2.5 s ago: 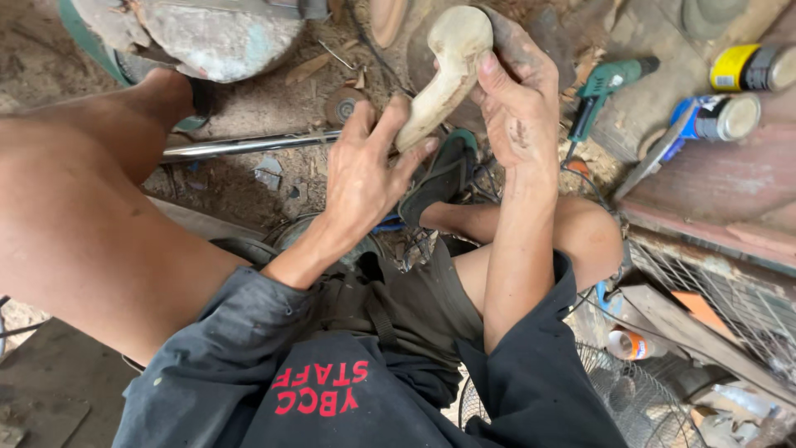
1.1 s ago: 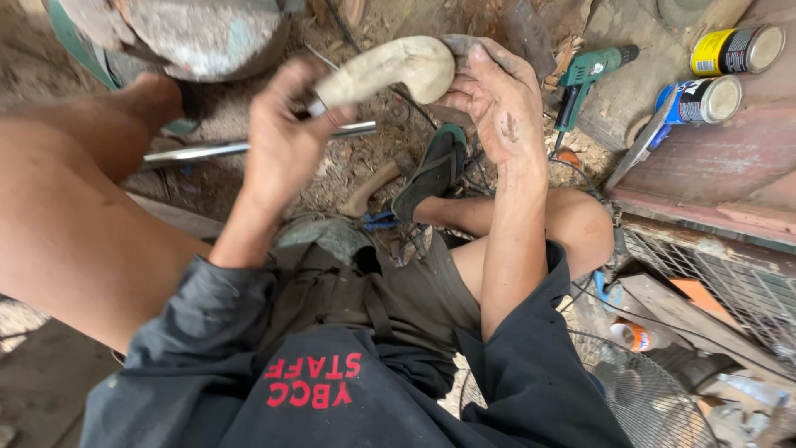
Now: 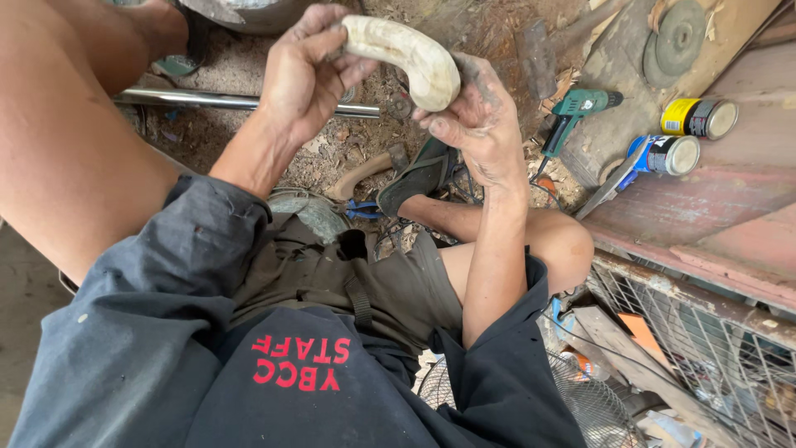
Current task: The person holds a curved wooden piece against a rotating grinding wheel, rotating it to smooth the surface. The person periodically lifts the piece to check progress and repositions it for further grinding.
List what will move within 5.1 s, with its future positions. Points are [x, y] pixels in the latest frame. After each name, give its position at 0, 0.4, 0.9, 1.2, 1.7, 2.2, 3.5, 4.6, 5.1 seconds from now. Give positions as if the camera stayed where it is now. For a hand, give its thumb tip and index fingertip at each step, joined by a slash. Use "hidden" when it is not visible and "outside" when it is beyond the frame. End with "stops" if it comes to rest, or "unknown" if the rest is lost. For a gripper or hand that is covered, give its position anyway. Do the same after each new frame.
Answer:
curved wooden handle with metal ferrule: [405, 50] [437, 64] [451, 54] [447, 34] [443, 36] [447, 35] [443, 37] [445, 50] [444, 68]
left hand: [342, 28]/[352, 12] [430, 140]/[436, 118] [498, 99]/[493, 78] [500, 82]/[494, 65] [487, 88]/[487, 72] [462, 89]/[463, 85] [467, 87]/[471, 82] [446, 114]/[445, 71] [456, 113]/[446, 75]
right hand: [430, 125]/[443, 58] [485, 64]/[480, 31] [482, 8]/outside outside outside outside outside [478, 66]/[501, 11] [478, 69]/[497, 18]

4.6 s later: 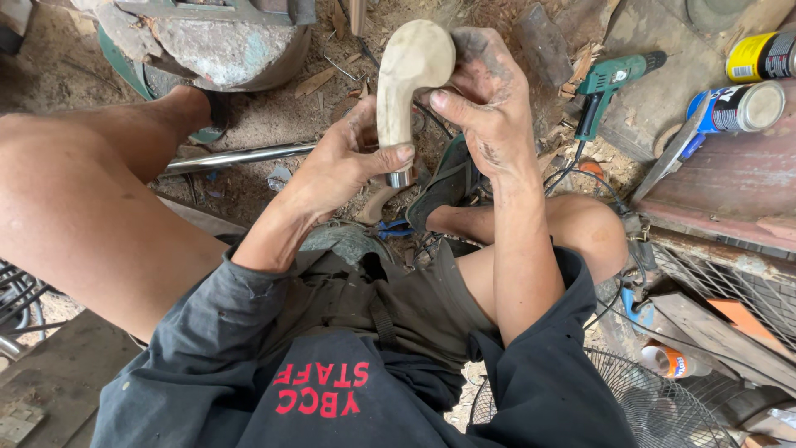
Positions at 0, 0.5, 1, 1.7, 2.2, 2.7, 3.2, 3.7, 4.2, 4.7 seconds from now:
curved wooden handle with metal ferrule: [398, 90] [403, 105] [390, 95] [391, 67] [397, 67] [399, 78] [395, 87] [414, 83] [416, 100] [405, 114]
left hand: [412, 151]/[410, 104] [424, 147]/[416, 105] [368, 125]/[358, 88] [391, 93]/[367, 41] [414, 104]/[402, 61] [438, 134]/[436, 114] [429, 140]/[443, 151] [444, 142]/[444, 155] [418, 156]/[387, 137] [378, 176]/[346, 132]
right hand: [431, 99]/[447, 39] [429, 105]/[440, 49] [406, 82]/[441, 63] [390, 91]/[410, 29] [411, 68]/[407, 33] [405, 54]/[401, 30] [402, 42]/[397, 18] [436, 43]/[420, 16] [434, 96]/[430, 36] [440, 113]/[443, 42]

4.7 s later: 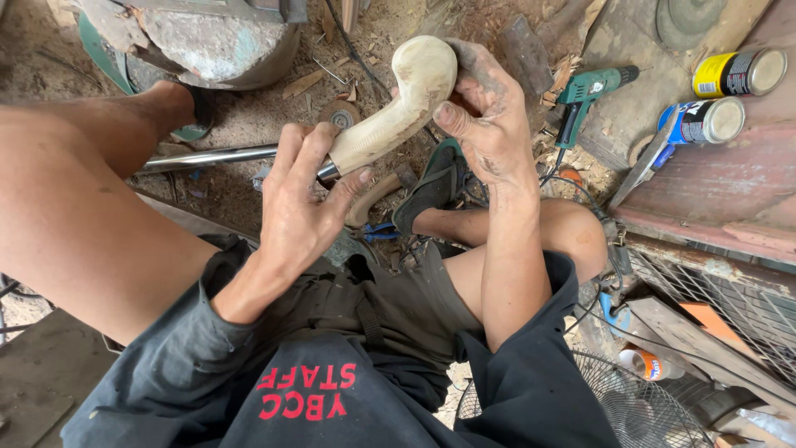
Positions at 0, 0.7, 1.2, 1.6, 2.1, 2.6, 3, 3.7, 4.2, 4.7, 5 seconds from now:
curved wooden handle with metal ferrule: [398, 116] [388, 71] [382, 60] [391, 57] [427, 133] [451, 144] [426, 118] [401, 64] stops
left hand: [370, 176]/[339, 132] [405, 140]/[393, 103] [403, 124]/[407, 110] [395, 116]/[387, 116] [420, 205]/[432, 182] [448, 223]/[467, 204] [385, 172]/[367, 126] [369, 91]/[359, 45] [374, 96]/[368, 46] [409, 109]/[399, 71] [384, 95]/[376, 56]
right hand: [432, 115]/[436, 47] [408, 68]/[409, 10] [390, 17]/outside [430, 4]/outside [450, 105]/[430, 61] [470, 119]/[447, 74] [472, 107]/[471, 63] [407, 92]/[434, 26] [396, 85]/[419, 20] [395, 84]/[411, 30] [402, 87]/[422, 23]

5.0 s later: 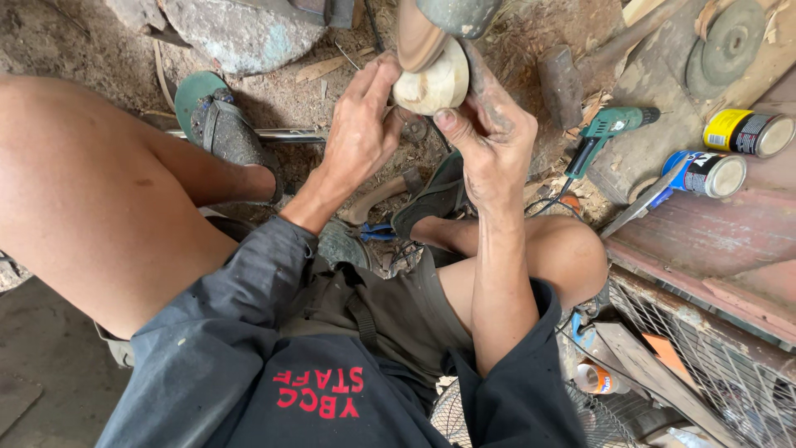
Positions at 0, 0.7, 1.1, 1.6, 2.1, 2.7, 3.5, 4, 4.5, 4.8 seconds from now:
curved wooden handle with metal ferrule: [429, 80] [441, 104] [370, 136] [273, 168] [300, 190] [422, 84] [429, 79] [429, 78] [441, 74] [445, 122]
left hand: [408, 106]/[407, 65] [455, 168]/[444, 153] [318, 149]/[290, 104] [222, 118]/[272, 102] [264, 139]/[293, 142] [393, 65]/[405, 52] [398, 67]/[423, 52] [407, 78]/[436, 73] [426, 83]/[448, 80] [421, 96]/[458, 102]
right hand: [435, 110]/[465, 44] [465, 71]/[442, 59] [410, 154]/[416, 106] [245, 230]/[295, 218] [291, 277]/[325, 199] [424, 153]/[446, 69] [412, 128]/[443, 47] [406, 110]/[436, 65] [427, 105]/[456, 48] [435, 192]/[474, 142]

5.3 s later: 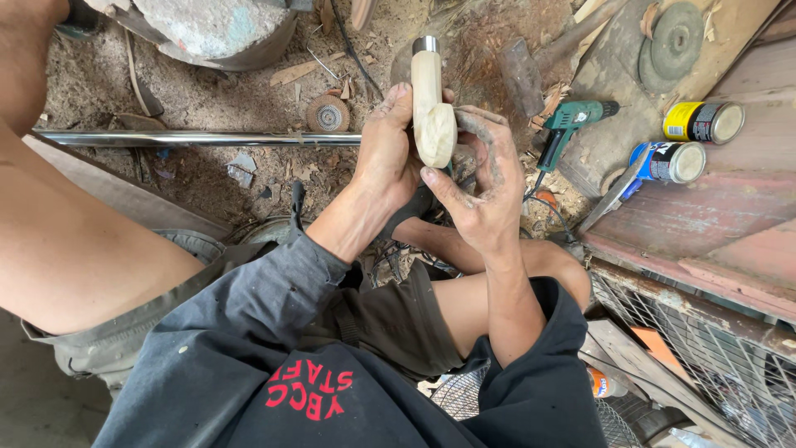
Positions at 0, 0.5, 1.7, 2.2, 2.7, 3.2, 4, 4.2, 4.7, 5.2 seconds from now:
curved wooden handle with metal ferrule: [430, 105] [429, 108] [401, 53] [415, 53] [409, 87] [404, 72] [379, 69] [378, 67] [392, 77] [413, 102]
left hand: [407, 83]/[431, 82] [405, 89]/[429, 86] [392, 57]/[411, 47] [394, 63]/[416, 63] [403, 137]/[375, 133] [409, 127]/[377, 124] [370, 93]/[341, 99] [370, 92]/[341, 96] [391, 126]/[364, 129] [423, 174]/[389, 167]
right hand: [423, 172]/[459, 119] [425, 172]/[458, 114] [389, 76]/[420, 20] [418, 70]/[431, 25] [446, 72]/[453, 30] [426, 52]/[432, 6] [409, 40]/[418, 12] [409, 40]/[417, 14] [410, 48]/[418, 12] [427, 89]/[439, 33]

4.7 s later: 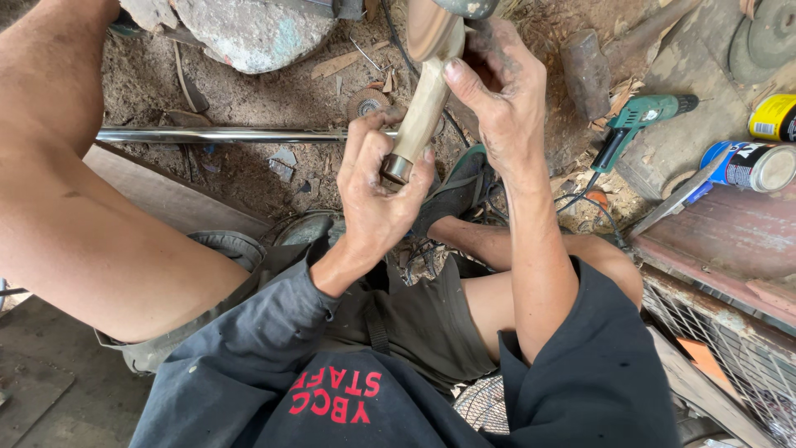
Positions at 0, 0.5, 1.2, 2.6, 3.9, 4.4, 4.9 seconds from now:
curved wooden handle with metal ferrule: [428, 100] [450, 123] [440, 104] [349, 193] [155, 137] [165, 137] [289, 172]
left hand: [426, 152]/[396, 156] [458, 196]/[421, 191] [456, 178]/[423, 168] [309, 144]/[338, 132] [94, 101]/[133, 77] [104, 97]/[168, 67] [247, 176]/[261, 130]
right hand: [449, 69]/[460, 22] [467, 116]/[484, 47] [451, 85]/[458, 28] [333, 258]/[395, 249] [254, 133]/[276, 105] [223, 154]/[231, 138] [296, 203]/[300, 163]

